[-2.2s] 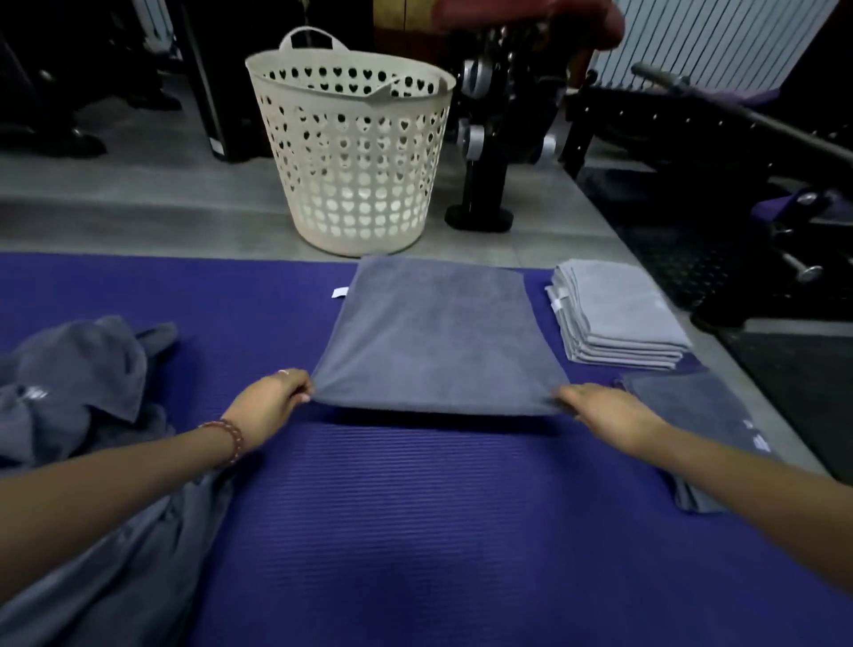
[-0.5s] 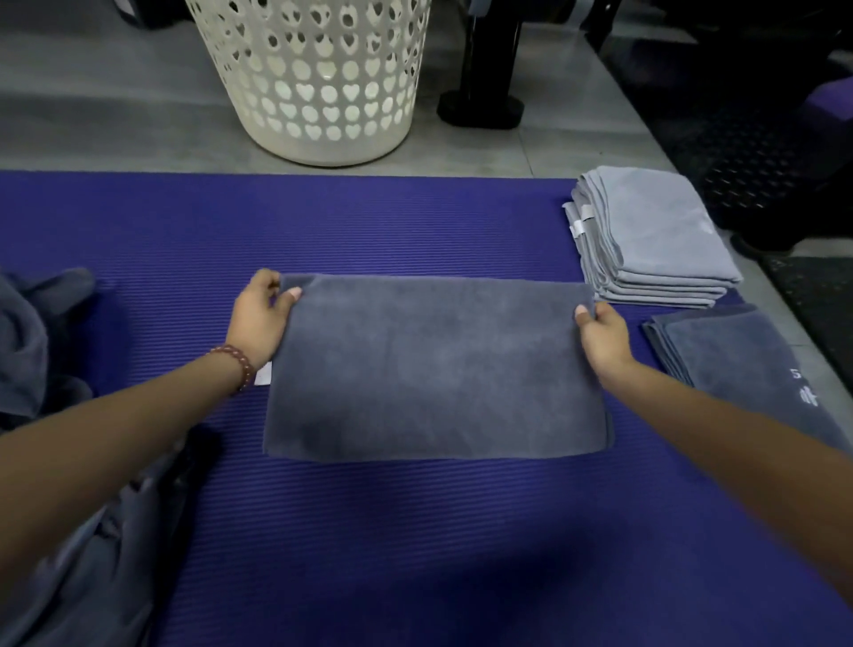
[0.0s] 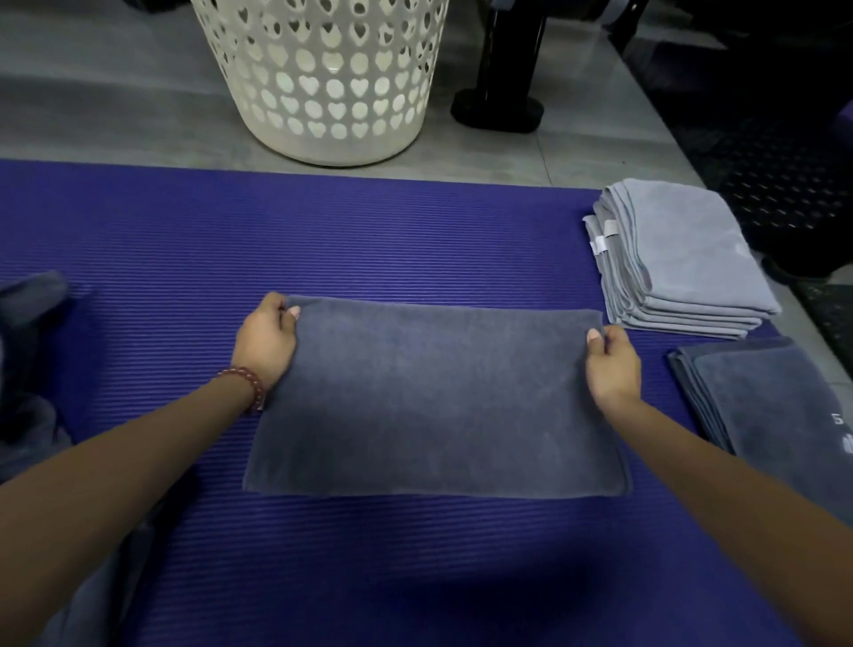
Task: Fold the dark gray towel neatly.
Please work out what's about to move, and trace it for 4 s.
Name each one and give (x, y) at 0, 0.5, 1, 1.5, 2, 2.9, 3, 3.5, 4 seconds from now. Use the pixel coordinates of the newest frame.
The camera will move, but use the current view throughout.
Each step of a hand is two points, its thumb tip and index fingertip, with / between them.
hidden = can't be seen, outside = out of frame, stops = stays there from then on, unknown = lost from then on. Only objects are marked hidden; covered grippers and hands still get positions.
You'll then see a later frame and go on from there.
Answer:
dark gray towel: (440, 398) (441, 393) (442, 396) (447, 428) (452, 458) (452, 464) (445, 467) (365, 453) (363, 458)
left hand: (294, 305)/(292, 314) (301, 297)/(293, 306) (282, 406)/(263, 389) (293, 480)/(293, 445) (301, 540)/(327, 485) (301, 553)/(330, 492) (291, 533)/(322, 486) (320, 481)/(292, 437) (302, 510)/(277, 530)
right hand: (597, 330)/(592, 342) (588, 327)/(590, 341) (609, 434)/(628, 423) (631, 467)/(608, 433) (607, 533)/(620, 478) (611, 500)/(594, 447) (592, 465)/(567, 409) (398, 513)/(380, 486) (397, 559)/(383, 487)

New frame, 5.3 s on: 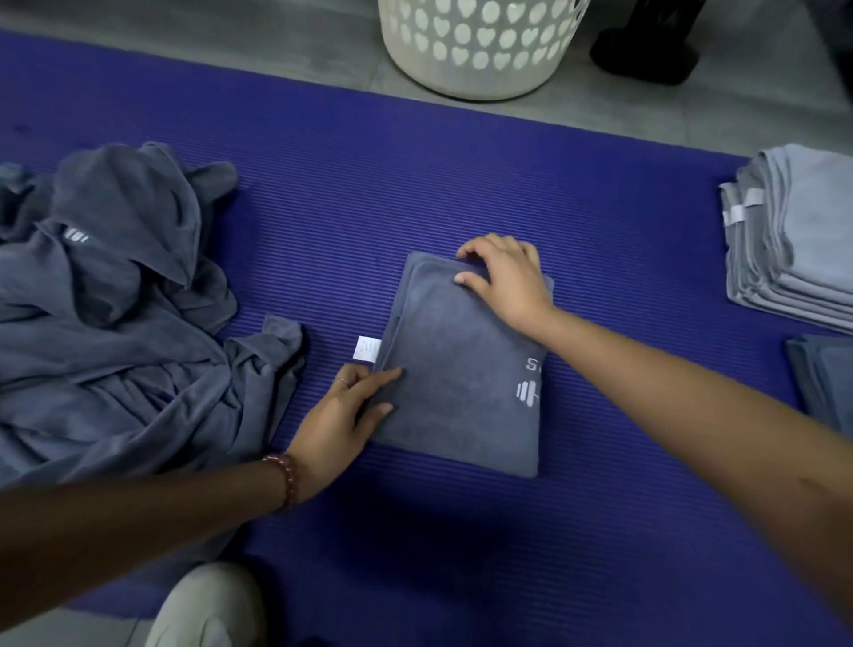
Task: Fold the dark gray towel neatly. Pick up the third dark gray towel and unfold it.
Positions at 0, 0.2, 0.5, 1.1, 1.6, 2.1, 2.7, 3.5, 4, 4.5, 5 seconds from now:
dark gray towel: (464, 363) (461, 367) (474, 359) (477, 354) (474, 367) (482, 369) outside outside outside outside outside
dark gray towel: (127, 229) (127, 229) (127, 229) (127, 229) (127, 229) (127, 229) (127, 229) (127, 229) (127, 229) (127, 229) (28, 225)
left hand: (391, 401)/(403, 364) (387, 408)/(396, 367) (422, 408)/(430, 346) (470, 331)/(462, 262) (422, 379)/(427, 320) (442, 386)/(450, 325) outside outside (849, 512)/outside (469, 322)/(485, 332) (131, 332)/(143, 250)
right hand: (458, 267)/(460, 254) (507, 282)/(514, 249) (480, 426)/(490, 357) (495, 326)/(525, 275) (513, 399)/(517, 345) (516, 392)/(516, 332) outside outside outside (545, 275)/(538, 256) (240, 324)/(216, 314)

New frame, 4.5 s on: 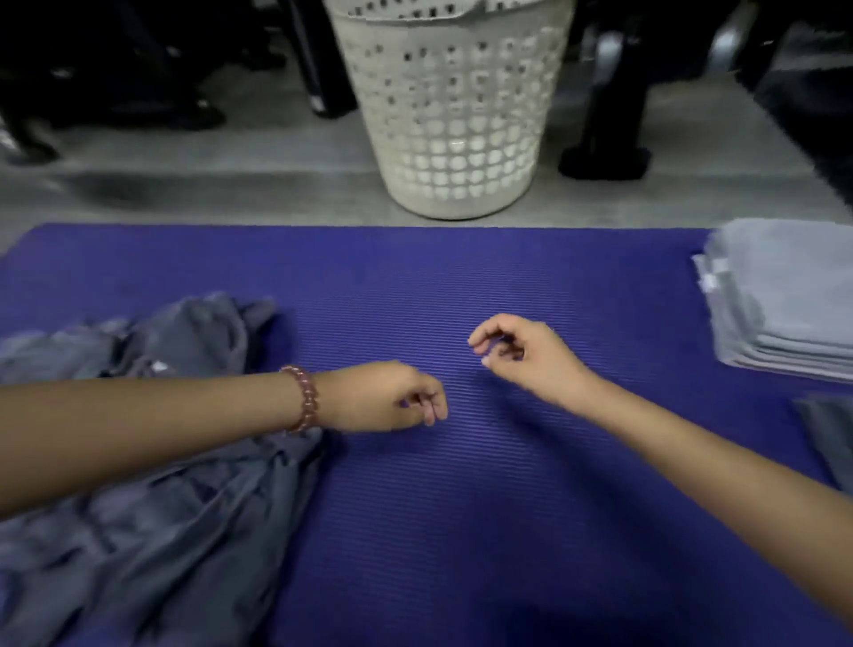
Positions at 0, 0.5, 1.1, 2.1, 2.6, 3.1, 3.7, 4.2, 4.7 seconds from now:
dark gray towel: (193, 344) (109, 371) (262, 372) (518, 393) (499, 182) (512, 296) (498, 369) (528, 451) (566, 508)
left hand: (427, 409)/(443, 416) (176, 443)/(189, 377) (293, 296)/(314, 286) (459, 235)/(465, 252) (465, 83)/(473, 88) (452, 156)/(446, 176) (430, 337)/(439, 333) (451, 389)/(470, 376) (524, 457)/(524, 463)
right hand: (490, 362)/(475, 349) (255, 429)/(236, 422) (257, 405)/(296, 291) (633, 290)/(607, 292) (719, 6)/(689, 53) (709, 115)/(683, 151) (455, 362)/(473, 321) (624, 511)/(587, 527) (595, 515)/(583, 477)

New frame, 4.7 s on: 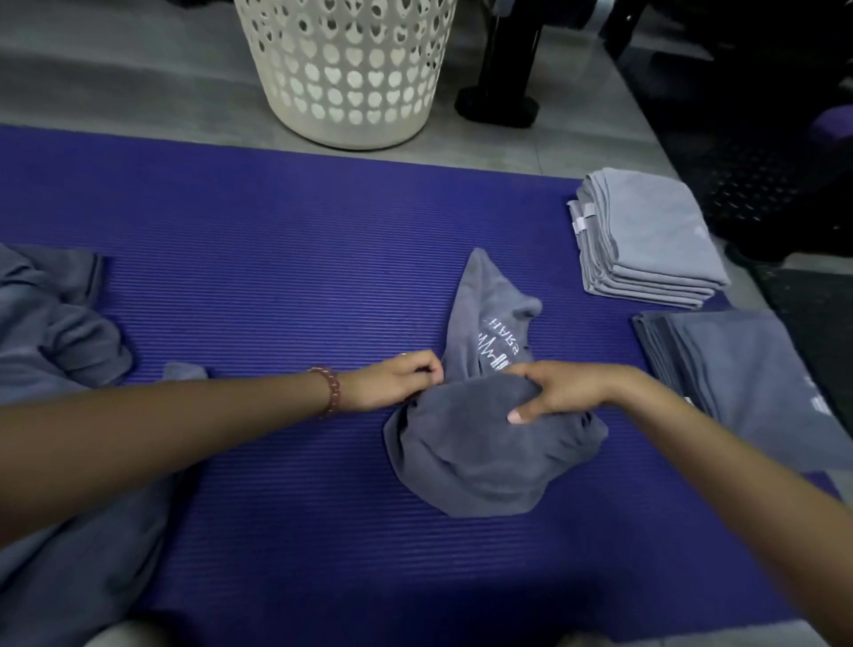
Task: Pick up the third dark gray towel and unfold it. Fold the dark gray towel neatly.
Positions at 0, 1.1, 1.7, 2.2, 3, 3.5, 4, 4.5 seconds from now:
dark gray towel: (486, 414) (427, 334) (420, 346) (406, 355) (434, 414) (436, 409) (443, 315) (445, 422)
left hand: (442, 379)/(443, 385) (356, 412)/(380, 363) (326, 407)/(331, 365) (311, 456)/(288, 427) (304, 450)/(300, 429) (277, 430)/(323, 429) (254, 283)/(291, 259) (268, 495)/(294, 451)
right hand: (505, 422)/(494, 393) (516, 401)/(544, 391) (433, 363)/(414, 286) (485, 416)/(494, 402) (532, 517)/(574, 515) (533, 489)/(567, 461) (618, 330)/(612, 298) (608, 488)/(582, 461)

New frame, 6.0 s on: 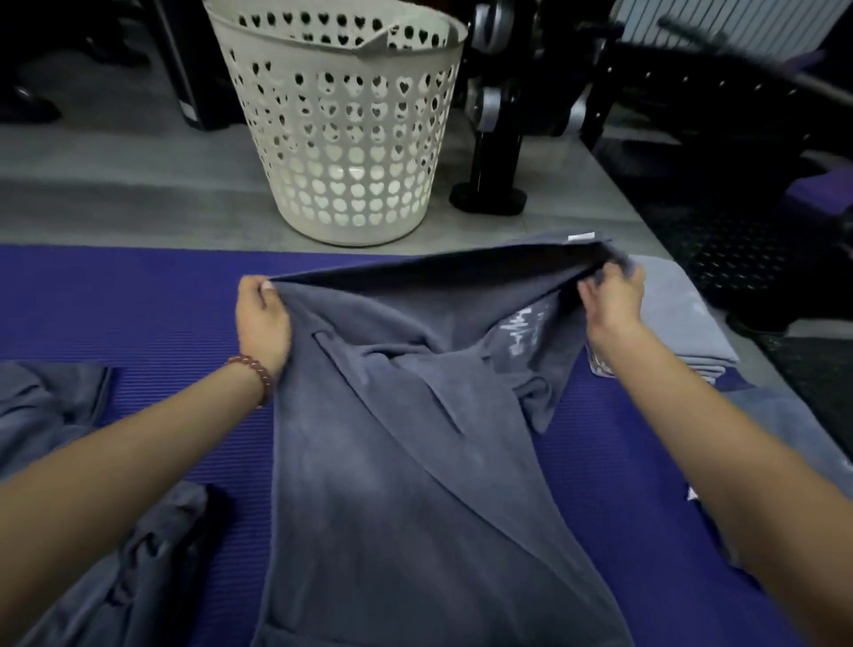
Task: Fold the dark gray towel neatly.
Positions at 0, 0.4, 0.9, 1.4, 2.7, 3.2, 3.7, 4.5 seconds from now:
dark gray towel: (426, 440) (427, 513) (431, 540) (432, 549) (421, 559) (421, 561) (424, 565) (443, 117)
left hand: (265, 279)/(280, 289) (362, 355)/(368, 346) (368, 433)/(372, 405) (308, 459)/(304, 470) outside outside outside outside
right hand: (604, 267)/(608, 254) (464, 360)/(453, 349) (513, 464)/(538, 435) (558, 418)/(568, 430) outside outside outside (726, 54)/outside

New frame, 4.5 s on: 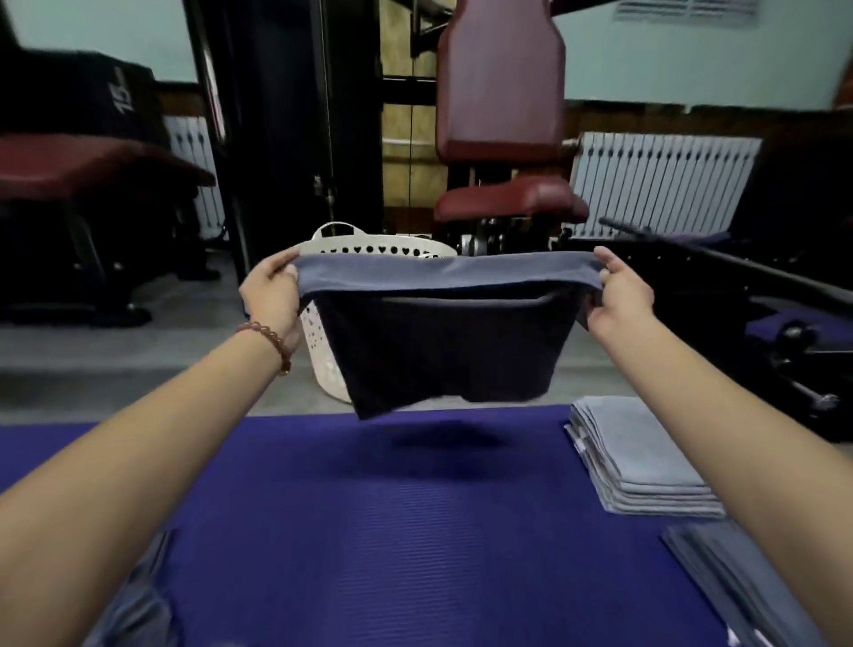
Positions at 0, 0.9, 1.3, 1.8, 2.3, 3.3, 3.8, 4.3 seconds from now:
dark gray towel: (446, 327) outside outside outside (451, 640) (451, 619) (450, 589) (446, 588)
left hand: (286, 274)/(298, 252) outside outside (366, 620)/(363, 582) (396, 534)/(386, 499) (380, 494)/(369, 473) (352, 466)/(346, 472) (385, 479)/(385, 460)
right hand: (603, 285)/(593, 254) outside outside (571, 592)/(563, 568) (531, 494)/(525, 486) (540, 478)/(546, 474) (549, 461)/(552, 466) (501, 469)/(505, 451)

